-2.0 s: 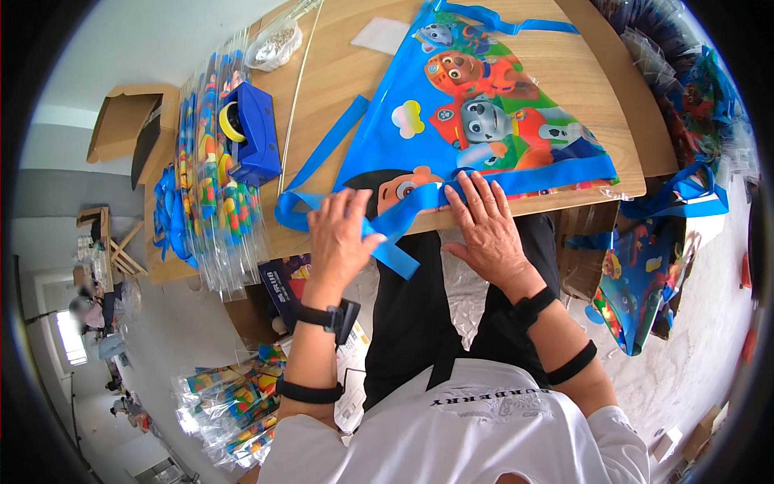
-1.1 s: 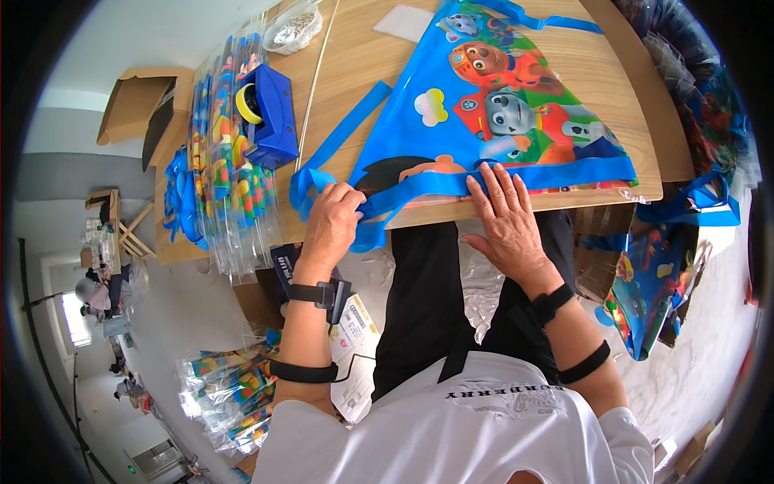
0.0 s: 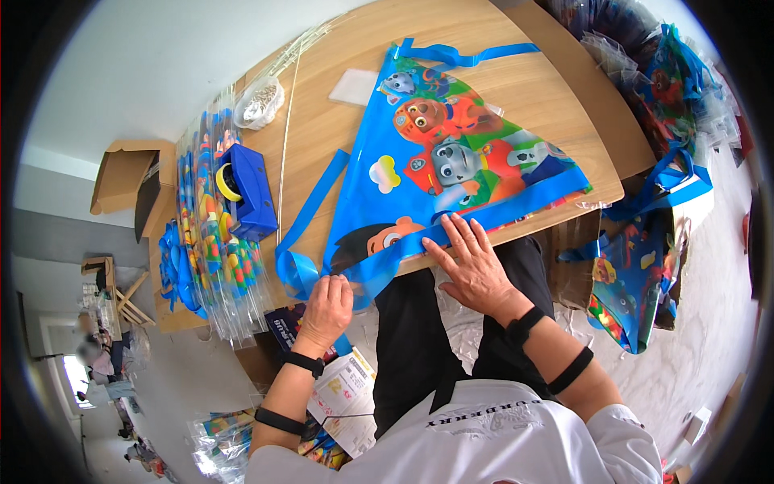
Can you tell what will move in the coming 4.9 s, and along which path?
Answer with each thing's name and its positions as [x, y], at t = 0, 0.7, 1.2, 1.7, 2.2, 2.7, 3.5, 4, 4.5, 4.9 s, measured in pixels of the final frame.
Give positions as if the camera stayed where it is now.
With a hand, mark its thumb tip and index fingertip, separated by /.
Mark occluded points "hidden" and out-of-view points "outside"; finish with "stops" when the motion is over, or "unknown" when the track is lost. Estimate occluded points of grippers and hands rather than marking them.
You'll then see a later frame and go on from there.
blue cartoon kite with ribbon tails: [445, 163] [445, 164] [444, 162] [473, 168] [444, 162] stops
left hand: [342, 290]/[342, 279] [399, 245]/[389, 233] [240, 253]/[243, 243] [510, 87]/[524, 66] [428, 263]/[426, 222] [419, 256]/[418, 233] [417, 249]/[415, 221] [409, 248]/[414, 236] [415, 237]/[406, 243] [412, 235]/[405, 235]
right hand: [443, 287]/[427, 240] [445, 280]/[425, 239] [440, 274]/[432, 227] [444, 264]/[434, 238] [445, 267]/[431, 227] [450, 271]/[431, 227] [444, 262]/[434, 229] [446, 261]/[434, 230] [446, 271]/[436, 228] [475, 194]/[477, 179]

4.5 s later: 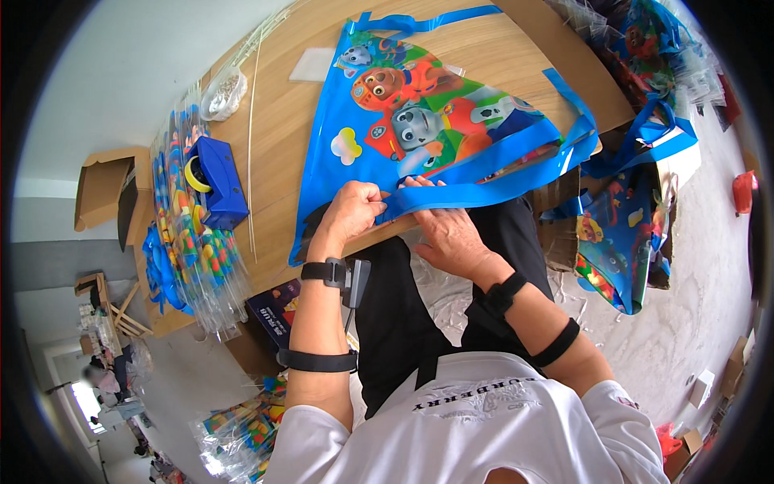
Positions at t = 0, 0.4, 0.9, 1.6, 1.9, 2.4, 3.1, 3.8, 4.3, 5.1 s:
left hand: [387, 207]/[378, 214] [383, 206]/[376, 206] [378, 207]/[370, 211] [368, 208]/[360, 216] [360, 196]/[360, 197] [350, 216]/[346, 204] [535, 146]/[525, 128] [381, 185]/[365, 177] [491, 159]/[486, 120] [379, 189]/[373, 191]
right hand: [421, 239]/[405, 195] [441, 156]/[445, 143] [508, 121]/[507, 110] [510, 136]/[512, 115] [512, 132]/[512, 110] [509, 133]/[511, 110] [505, 140]/[508, 110] [513, 143]/[511, 110] stops

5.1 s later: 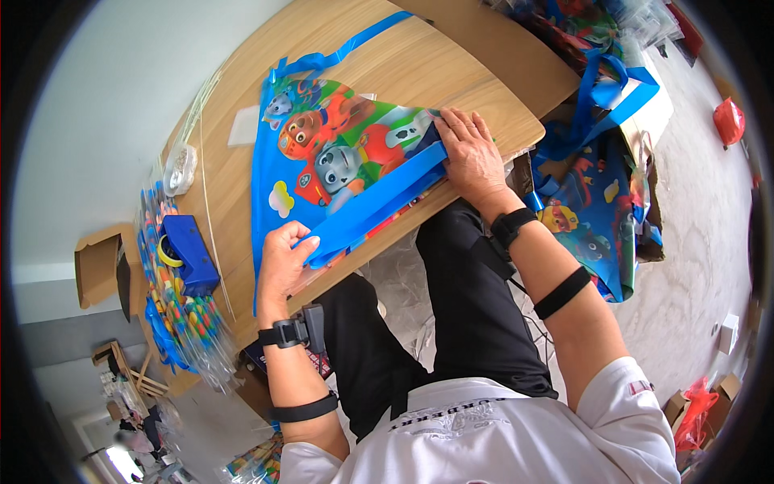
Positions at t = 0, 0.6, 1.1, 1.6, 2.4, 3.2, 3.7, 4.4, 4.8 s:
left hand: [318, 238]/[313, 241] [329, 250]/[318, 249] [325, 252]/[313, 244] [326, 256]/[316, 249] [315, 260]/[313, 247] [298, 243]/[298, 235] [313, 232]/[288, 211] [319, 227]/[293, 206] [323, 222]/[294, 205]
right hand: [448, 152]/[439, 119] [455, 152]/[442, 117] [421, 188]/[399, 151] [423, 215]/[407, 166] [462, 166]/[442, 151] [421, 135]/[439, 129] [432, 126]/[435, 103] [422, 199]/[415, 146] [456, 228]/[455, 199]

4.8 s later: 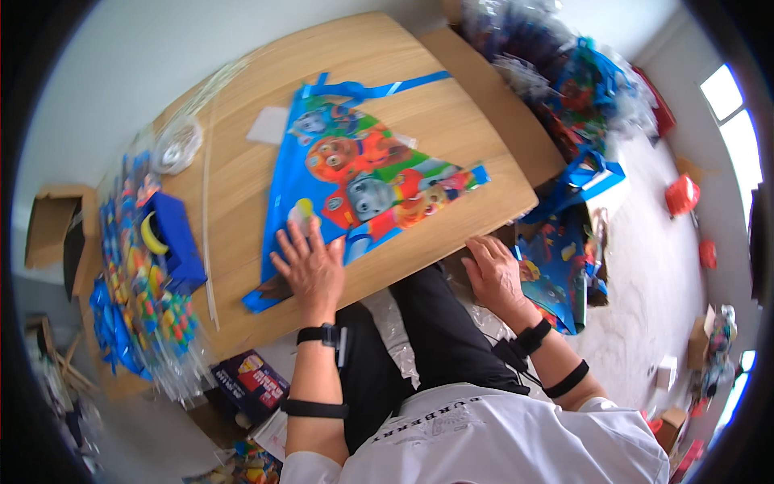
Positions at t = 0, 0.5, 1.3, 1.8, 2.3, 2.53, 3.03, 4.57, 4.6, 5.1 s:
thin white kite rod: [207, 200] [207, 200] [216, 152] [368, 235] [383, 224] [387, 226] [364, 236] [360, 243] stops
left hand: [336, 241]/[310, 218] [293, 231]/[269, 218] [198, 239]/[198, 237] [307, 266]/[308, 265] [293, 272]/[297, 268] [293, 274]/[293, 274] [296, 271]/[301, 266] [169, 271]/[162, 266] [168, 272]/[161, 267] [174, 278]/[165, 284]
right hand: [464, 267]/[468, 244] [369, 278]/[357, 240] [365, 280]/[355, 239] [361, 275]/[352, 237] [367, 280]/[364, 239] [364, 280]/[364, 234] [369, 273]/[365, 235] [379, 271]/[372, 235] stops

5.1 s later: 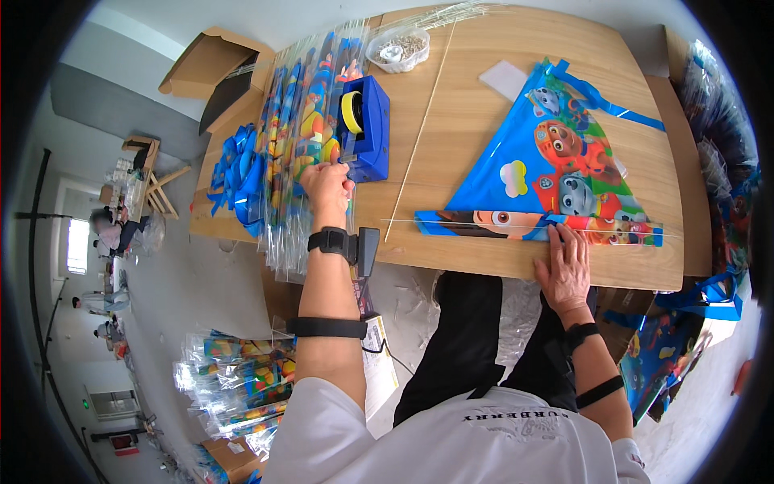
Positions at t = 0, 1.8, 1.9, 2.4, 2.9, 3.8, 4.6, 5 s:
blue cartoon kite with ribbon tails: [560, 179] [549, 174] [565, 171] [557, 168] [575, 170] [551, 202] [562, 217] [565, 219]
thin white kite rod: [543, 226] [523, 218] [535, 209] hidden hidden [546, 260] stops
left hand: [344, 162]/[332, 163] [543, 212]/[531, 196] [562, 214]/[544, 193] [541, 196]/[532, 179] [514, 178]/[502, 164] [455, 212]/[450, 202] [452, 231]/[453, 230] [449, 232]/[450, 231]
right hand: [541, 261]/[554, 227] [562, 236]/[567, 214] [577, 237]/[585, 216] [567, 227]/[571, 206] [582, 234]/[580, 219] [546, 268]/[546, 265] [577, 220]/[583, 203] [647, 207]/[644, 204]

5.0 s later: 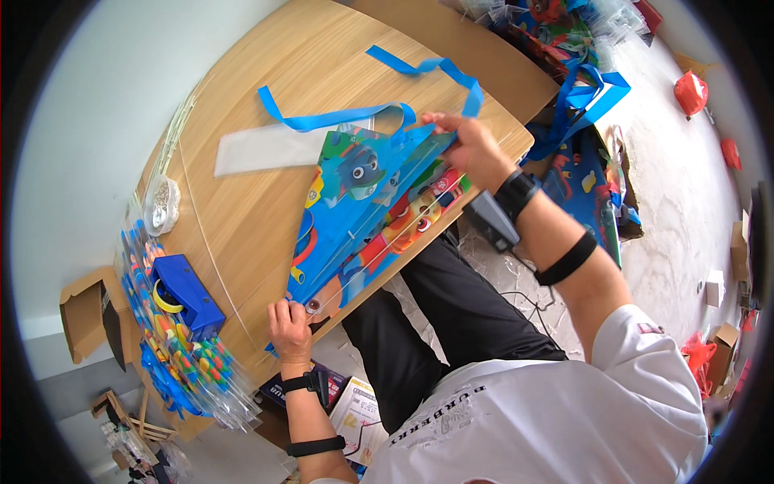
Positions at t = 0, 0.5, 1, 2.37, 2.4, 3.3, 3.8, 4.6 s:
left hand: [296, 309]/[295, 309] [295, 306]/[295, 306] [289, 305]/[288, 306] [294, 310]/[293, 311] [294, 310]/[292, 311] [288, 305]/[289, 305] [287, 305]/[287, 301] [284, 308]/[283, 300]
right hand: [433, 113]/[430, 113] [452, 141]/[444, 123] [443, 139]/[434, 131] [404, 186]/[389, 167] [404, 185]/[389, 168] [404, 179]/[406, 183] [396, 184]/[397, 161] [415, 132]/[428, 142]

